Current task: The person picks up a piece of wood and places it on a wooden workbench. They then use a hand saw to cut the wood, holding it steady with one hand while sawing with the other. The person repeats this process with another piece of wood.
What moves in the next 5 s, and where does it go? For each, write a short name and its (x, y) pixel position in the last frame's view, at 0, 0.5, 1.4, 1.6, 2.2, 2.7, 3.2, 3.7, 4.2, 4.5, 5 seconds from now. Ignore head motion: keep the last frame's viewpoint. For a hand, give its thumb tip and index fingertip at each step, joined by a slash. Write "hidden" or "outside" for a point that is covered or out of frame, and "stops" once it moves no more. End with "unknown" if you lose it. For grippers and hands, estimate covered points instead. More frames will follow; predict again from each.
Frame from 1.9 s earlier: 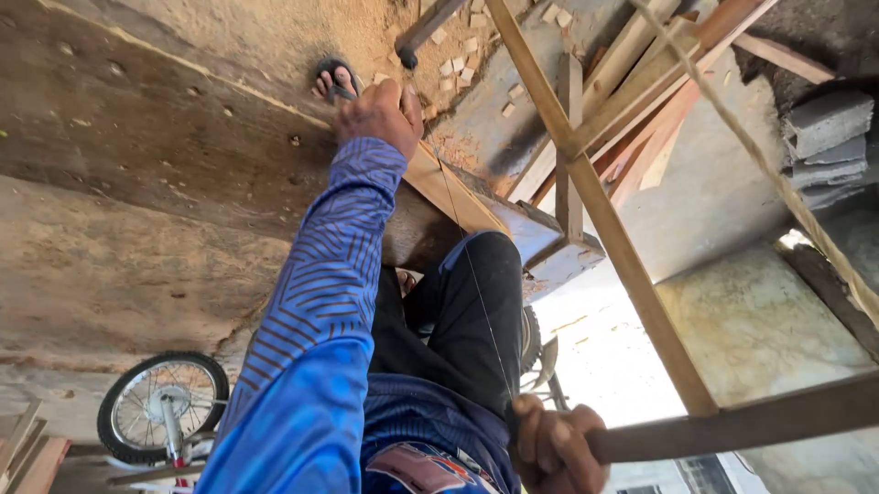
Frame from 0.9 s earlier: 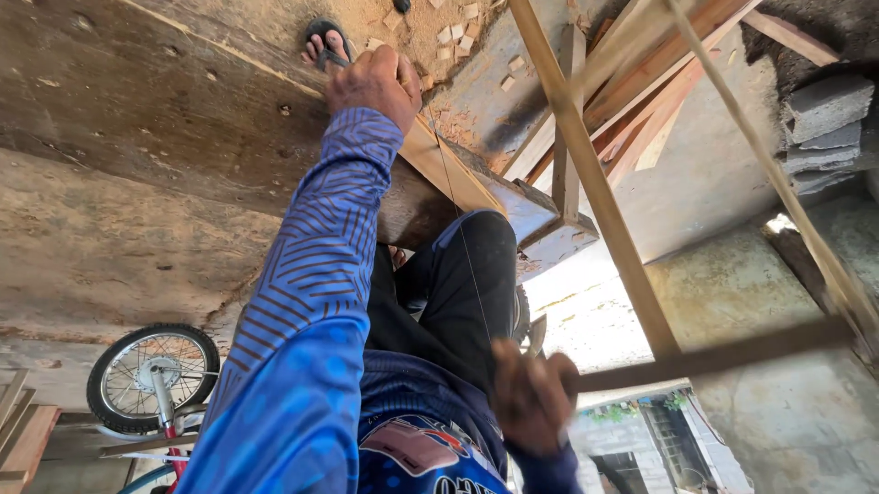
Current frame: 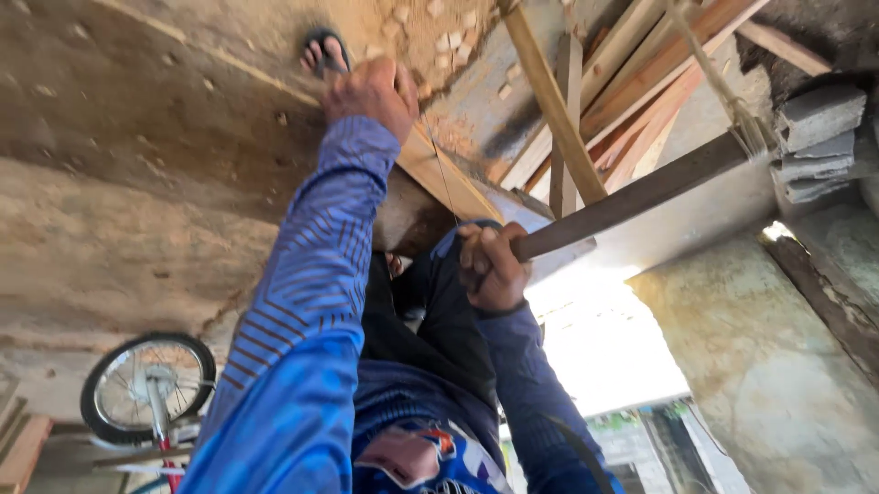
wooden frame bow saw: (577, 151) (593, 184) (572, 136) (602, 189) (605, 197) (546, 130) (553, 131) (565, 172) (558, 125) (573, 151) (568, 134)
short light wooden board: (433, 167) (431, 165) (434, 168) (430, 158) (432, 156) (416, 156) (406, 153) (409, 154) (409, 142) (412, 131) (418, 134)
left hand: (399, 65)/(389, 80) (393, 65)/(382, 75) (399, 64)/(389, 74) (403, 66)/(386, 75) (398, 58)/(387, 69) (406, 65)/(392, 59) (427, 46)/(415, 41) (433, 42)/(416, 49) (430, 42)/(421, 34) (439, 37)/(424, 41) (440, 38)/(424, 44)
right hand: (491, 230)/(497, 251) (556, 332)/(538, 367) (513, 234)/(493, 267) (561, 356)/(548, 385) (559, 365)/(551, 399) (489, 211)/(481, 237) (507, 206)/(486, 233) (516, 260)/(483, 288) (509, 197)/(484, 224) (532, 292)/(506, 333) (520, 250)/(489, 281)

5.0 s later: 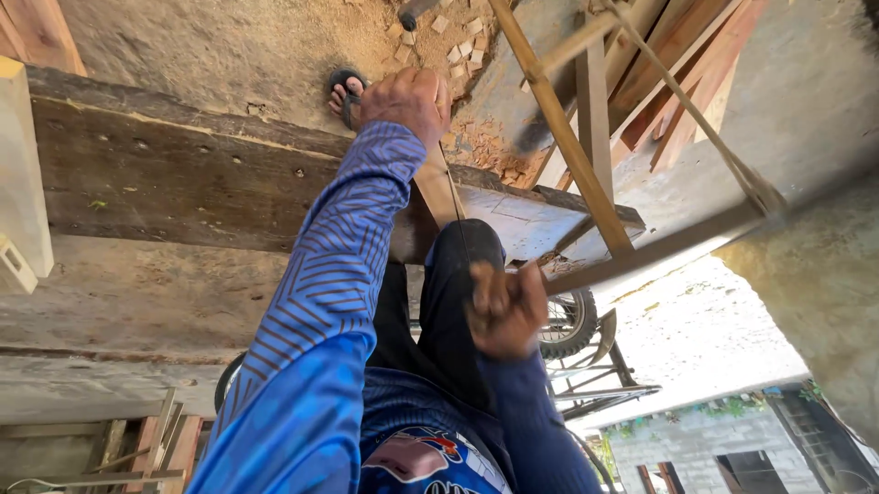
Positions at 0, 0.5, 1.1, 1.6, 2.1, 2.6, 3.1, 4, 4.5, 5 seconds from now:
wooden frame bow saw: (577, 158) (580, 165) (594, 206) (567, 159) (545, 160) (587, 228) (589, 227) (575, 233) (572, 229) (560, 225)
short light wooden board: (433, 173) (432, 169) (432, 172) (434, 169) (404, 162) stops
left hand: (440, 82)/(425, 90) (438, 77)/(425, 84) (439, 79)/(424, 84) (441, 72)/(430, 67) (474, 183)/(453, 135) (545, 444)/(517, 410) (539, 442)/(514, 404) (522, 415)/(521, 379) (513, 435)/(526, 384) (501, 407)/(510, 366)
right hand: (540, 279)/(511, 313) (540, 282)/(513, 317) (558, 349)/(530, 375) (525, 250)/(504, 270) (502, 252)/(498, 266) (557, 366)/(530, 382) (508, 287)/(491, 299) (527, 377)/(512, 399) (519, 378)/(507, 396) (515, 365)/(495, 381)

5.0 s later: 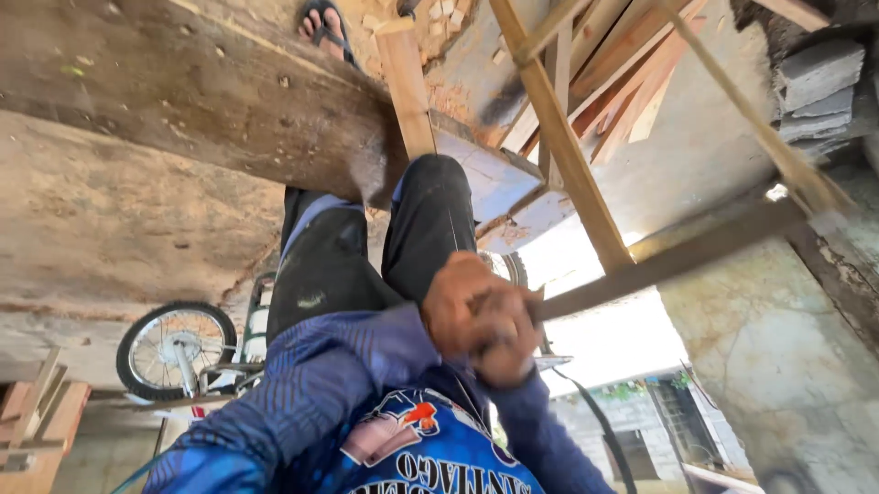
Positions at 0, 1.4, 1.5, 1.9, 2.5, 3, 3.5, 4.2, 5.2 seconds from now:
wooden frame bow saw: (570, 158) (551, 126) (564, 145) (553, 162) (538, 128) (534, 112) (536, 105) (543, 141) (526, 110)
left hand: (507, 319)/(509, 292) (501, 281)/(488, 275) (510, 319)/(505, 301) (492, 284)/(501, 271) (483, 269)/(482, 259) (481, 234)/(481, 240) (484, 239)/(477, 245) (490, 294)/(484, 289) (487, 235)/(480, 245)
right hand: (511, 294)/(489, 310) (546, 264)/(510, 252) (583, 324)/(508, 322) (548, 318)/(515, 301) (544, 262)/(489, 264) (549, 238)/(493, 255) (528, 246)/(507, 251) (568, 291)/(506, 284) (545, 229)/(499, 234)

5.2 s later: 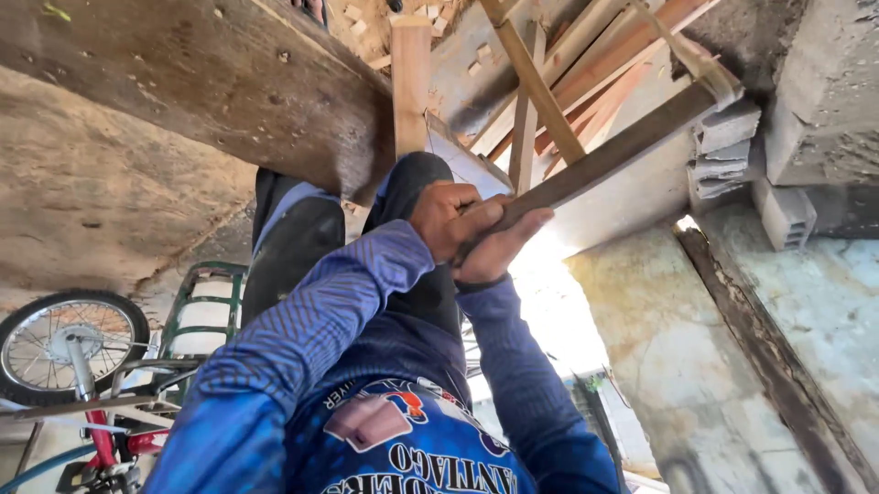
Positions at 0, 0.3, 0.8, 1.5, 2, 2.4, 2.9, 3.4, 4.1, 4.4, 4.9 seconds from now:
wooden frame bow saw: (547, 107) (558, 135) (547, 102) (572, 125) (569, 106) (570, 100) (559, 90) (546, 63) (564, 92) (570, 96) (576, 83)
left hand: (501, 226)/(486, 235) (507, 262)/(495, 258) (501, 226)/(492, 228) (524, 280)/(514, 275) (512, 242)/(502, 248) (514, 246)/(504, 245) (515, 202)/(499, 218) (504, 176)/(494, 201) (518, 232)/(506, 239) (526, 224)/(510, 230) (535, 212)/(515, 225)
right hand: (547, 224)/(498, 226) (559, 269)/(499, 269) (561, 224)/(503, 238) (598, 291)/(529, 292) (578, 242)/(516, 254) (583, 243)/(518, 259) (573, 200)/(516, 226) (555, 173)/(505, 202) (585, 236)/(525, 237) (589, 224)/(530, 223) (594, 211)/(533, 246)

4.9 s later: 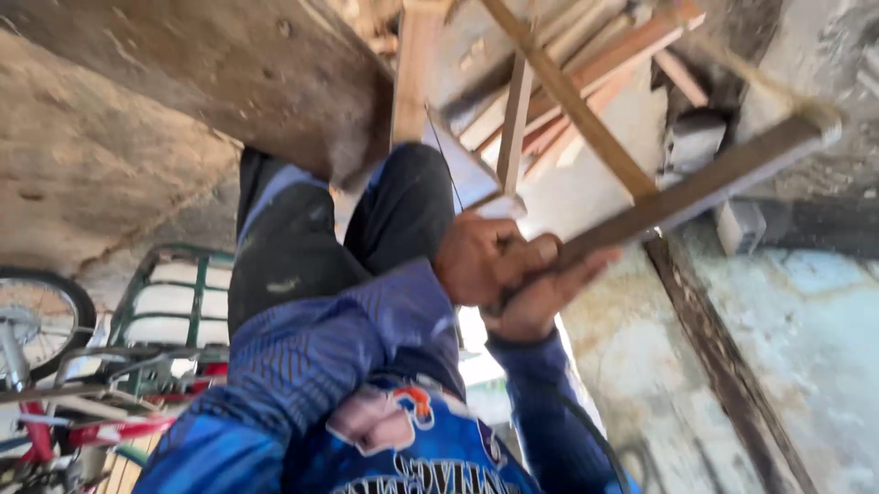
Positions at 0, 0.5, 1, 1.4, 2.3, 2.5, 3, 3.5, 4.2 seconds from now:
wooden frame bow saw: (588, 123) (574, 120) (550, 100) (563, 111) (552, 110) (565, 138) (569, 147) (585, 144) (609, 165)
short light wooden board: (416, 73) (416, 73) (416, 73) (416, 73) (416, 73) (416, 73) (416, 73) (416, 73) (427, 88)
left hand: (543, 246)/(519, 254) (524, 226)/(508, 239) (504, 203)/(495, 214) (508, 220)/(495, 223) (504, 230)/(490, 222) (510, 248)/(495, 235) (523, 255)/(507, 243) (532, 253)/(511, 240) (446, 89)/(384, 18)
right hand: (596, 246)/(534, 276) (574, 223)/(517, 243) (553, 205)/(502, 217) (526, 208)/(498, 236) (519, 204)/(490, 226) (530, 237)/(500, 252) (540, 242)/(502, 257) (555, 239)/(512, 257) (568, 268)/(545, 281)

